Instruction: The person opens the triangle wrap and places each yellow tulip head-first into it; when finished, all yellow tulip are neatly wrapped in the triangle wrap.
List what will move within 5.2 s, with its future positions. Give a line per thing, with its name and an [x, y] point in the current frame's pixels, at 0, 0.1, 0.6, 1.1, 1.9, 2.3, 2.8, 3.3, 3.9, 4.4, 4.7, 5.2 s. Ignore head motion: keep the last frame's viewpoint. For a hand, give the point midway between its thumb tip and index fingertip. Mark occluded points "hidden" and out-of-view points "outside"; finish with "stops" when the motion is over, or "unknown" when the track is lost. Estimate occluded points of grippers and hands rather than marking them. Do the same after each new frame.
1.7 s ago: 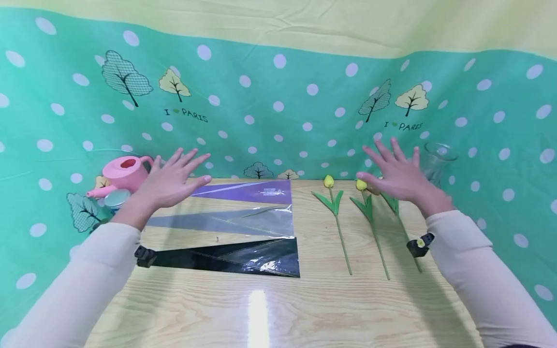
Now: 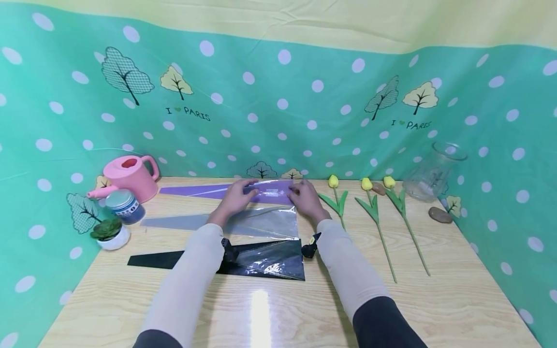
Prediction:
yellow tulip: [341, 217] [341, 217] [341, 217] [341, 217] [341, 217] [341, 217] [343, 217] [346, 212] [365, 180] [364, 174] [357, 175] [338, 184]
right hand: [285, 189] [285, 190] [286, 192] [287, 187] [326, 201] [345, 225] [343, 229] [349, 222] [355, 189] [349, 179] [342, 179] [319, 187]

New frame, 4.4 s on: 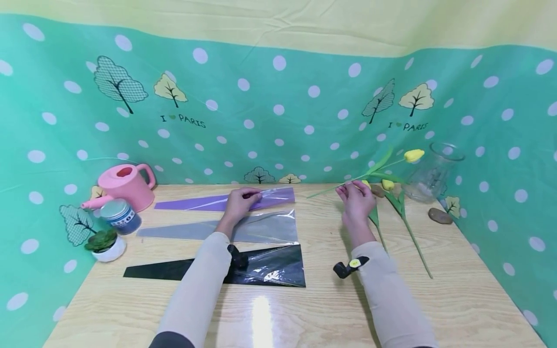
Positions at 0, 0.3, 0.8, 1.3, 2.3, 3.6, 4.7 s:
yellow tulip: [362, 177] [355, 178] [337, 187] [329, 191] [326, 198] [315, 191] [293, 192]
right hand: [347, 182] [340, 182] [317, 191] [308, 194] [338, 192] [340, 187] [315, 188]

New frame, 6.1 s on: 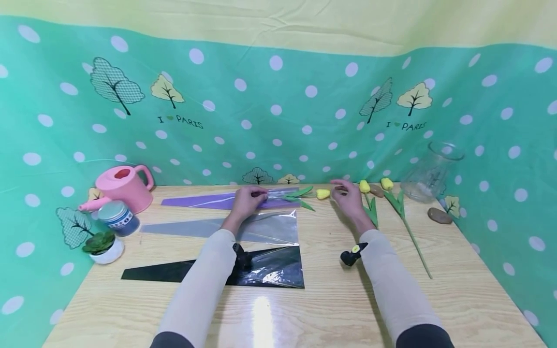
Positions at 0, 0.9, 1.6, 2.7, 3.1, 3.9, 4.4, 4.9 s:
yellow tulip: [284, 198] [282, 196] [269, 198] [256, 197] [252, 196] stops
left hand: [265, 194] [265, 193] [265, 193] [265, 190] [263, 190] [259, 217] [260, 223] [260, 223]
right hand: [330, 187] [321, 190] [307, 192] [296, 189] [305, 199] [287, 229] stops

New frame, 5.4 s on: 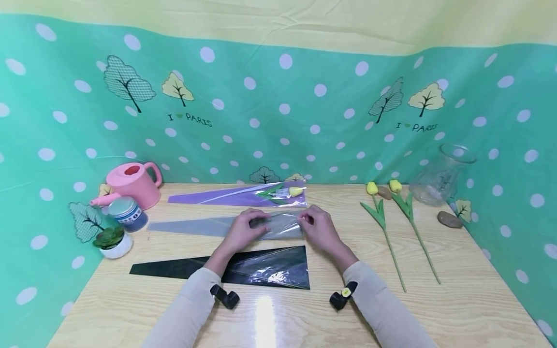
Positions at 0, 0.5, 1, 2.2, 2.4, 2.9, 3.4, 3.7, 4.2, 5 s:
yellow tulip: [386, 229] [386, 229] [386, 229] [382, 230] [380, 228] [381, 221] [383, 206] [376, 204] [351, 208] [327, 216]
right hand: [295, 221] [293, 218] [320, 206] [389, 240] [390, 239] [380, 229] [377, 213] [362, 207] [335, 211] [311, 219]

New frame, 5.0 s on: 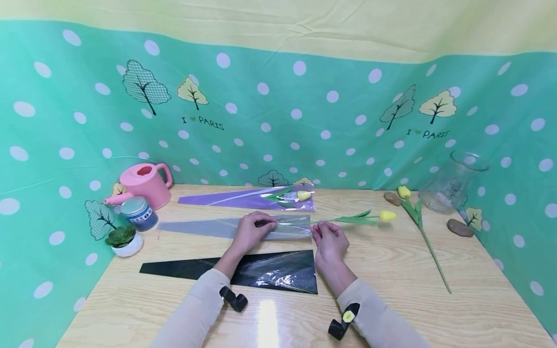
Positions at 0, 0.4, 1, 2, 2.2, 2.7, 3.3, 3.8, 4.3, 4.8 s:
yellow tulip: [336, 220] [336, 231] [337, 231] [327, 221] [323, 219] [311, 223] [297, 222] stops
right hand: [320, 223] [341, 220] [363, 231] [357, 218] [353, 218] [337, 221] [322, 221] [329, 217] [345, 208] [341, 221]

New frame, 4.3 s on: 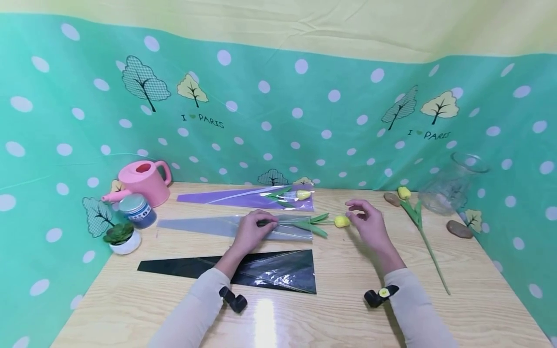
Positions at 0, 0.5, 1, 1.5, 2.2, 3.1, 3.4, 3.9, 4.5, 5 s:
yellow tulip: [292, 224] [293, 224] [293, 224] [290, 223] [275, 224] [265, 223] stops
left hand: [274, 224] [274, 225] [274, 224] [274, 223] [275, 222] [279, 222] [280, 221] [279, 220] [275, 216] [286, 255]
right hand: [345, 208] [341, 221] [340, 222] [335, 222] [314, 225] [308, 224] [315, 221] [308, 261] stops

